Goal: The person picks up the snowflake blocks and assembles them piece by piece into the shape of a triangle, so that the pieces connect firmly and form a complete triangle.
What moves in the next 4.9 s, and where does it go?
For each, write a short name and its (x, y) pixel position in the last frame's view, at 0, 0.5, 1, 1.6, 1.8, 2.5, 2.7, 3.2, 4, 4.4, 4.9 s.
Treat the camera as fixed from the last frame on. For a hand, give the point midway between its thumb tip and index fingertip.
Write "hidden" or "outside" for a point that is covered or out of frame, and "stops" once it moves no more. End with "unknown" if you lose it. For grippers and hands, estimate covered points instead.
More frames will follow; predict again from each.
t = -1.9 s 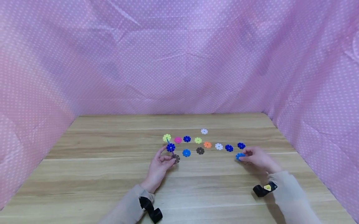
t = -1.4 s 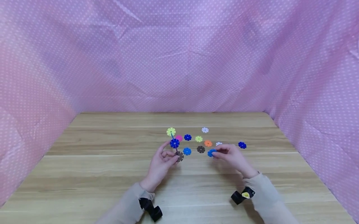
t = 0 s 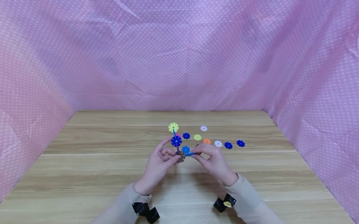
dark blue snowflake block: (228, 145) (228, 145) (228, 145) (228, 145) (228, 145) (228, 145) (229, 146) (229, 145) (225, 151) (214, 157) (200, 154)
right hand: (190, 157) (189, 160) (189, 162) (201, 152) (209, 147) (227, 142) (226, 144) (225, 147) (220, 154) (210, 158) (198, 154)

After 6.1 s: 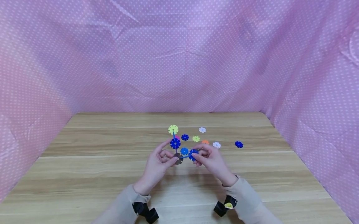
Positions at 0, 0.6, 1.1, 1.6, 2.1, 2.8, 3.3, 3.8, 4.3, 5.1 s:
dark blue snowflake block: (194, 155) (193, 157) (193, 157) (191, 159) stops
dark blue snowflake block: (239, 144) (239, 144) (239, 144) (239, 144) (239, 144) (239, 144) (239, 144) (242, 145) (234, 148) (204, 155)
right hand: (191, 154) (190, 156) (190, 156) (192, 156) (214, 145) (239, 143) (238, 145) (238, 148) (232, 150) (203, 157)

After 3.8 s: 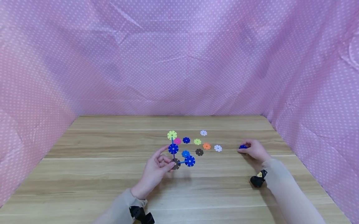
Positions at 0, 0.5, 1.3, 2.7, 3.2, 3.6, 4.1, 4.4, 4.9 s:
dark blue snowflake block: (243, 147) (235, 151) (205, 157) (201, 160) (200, 161) (200, 161) (200, 164) (197, 163) (196, 162)
right hand: (239, 151) (233, 153) (204, 160) (201, 162) (201, 163) (200, 164) (198, 166) (206, 158) (216, 150)

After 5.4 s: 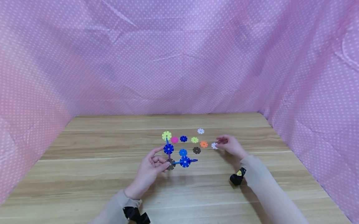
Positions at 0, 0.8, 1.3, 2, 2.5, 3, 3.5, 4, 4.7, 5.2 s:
white snowflake block: (215, 146) (215, 146) (217, 147) (211, 151) (201, 155) (200, 154) (200, 155) (200, 157) stops
right hand: (216, 144) (214, 147) (216, 147) (211, 154) (201, 157) (199, 155) (200, 154) (199, 157) stops

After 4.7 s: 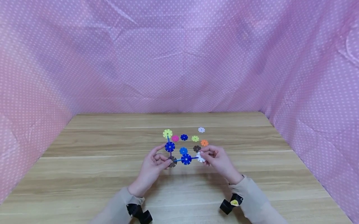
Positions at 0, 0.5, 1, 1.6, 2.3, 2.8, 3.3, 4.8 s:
snowflake block chain with yellow, blue and brown discs: (170, 147) (170, 148) (172, 148) (168, 148) (162, 146) (153, 146) (150, 147) (154, 150)
light blue snowflake block: (179, 161) (179, 161) (181, 162) (178, 161) (172, 160) (162, 158) (159, 159) (164, 161)
dark blue snowflake block: (186, 159) (186, 160) (188, 160) (185, 160) (178, 158) (169, 157) (166, 157) (171, 160)
dark blue snowflake block: (194, 158) (194, 159) (196, 158) (192, 159) (186, 158) (176, 155) (173, 155) (177, 158)
white snowflake block: (201, 157) (201, 157) (201, 157) (198, 158) (192, 157) (183, 154) (180, 154) (184, 157)
brown snowflake block: (197, 149) (197, 149) (197, 149) (197, 149) (197, 149) (197, 149) (197, 148) (195, 156)
left hand: (167, 154) (167, 156) (169, 157) (166, 156) (159, 154) (149, 153) (146, 154) (150, 157)
right hand: (199, 156) (199, 156) (199, 156) (197, 157) (201, 149) (195, 148) (194, 150) (193, 158)

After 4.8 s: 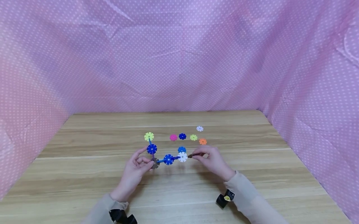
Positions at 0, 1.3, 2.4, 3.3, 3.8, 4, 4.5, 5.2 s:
snowflake block chain with yellow, blue and brown discs: (151, 149) (157, 148) (161, 149) (167, 159) (170, 163) stops
light blue snowflake block: (162, 161) (166, 161) (169, 161) (174, 170) (177, 175) stops
dark blue snowflake block: (169, 160) (173, 159) (177, 160) (181, 168) (184, 173) stops
dark blue snowflake block: (176, 158) (180, 159) (183, 159) (188, 168) (191, 172) stops
white snowflake block: (182, 157) (187, 157) (191, 158) (194, 166) (197, 171) (198, 173) stops
brown snowflake block: (193, 156) (196, 155) (199, 156) (203, 164) (205, 169) (205, 172) stops
left hand: (148, 157) (153, 156) (157, 157) (156, 151) (162, 152) (163, 152) (165, 152) (166, 154)
right hand: (191, 158) (194, 158) (195, 160) (201, 169) (203, 174) (204, 175) (204, 155) (201, 143)

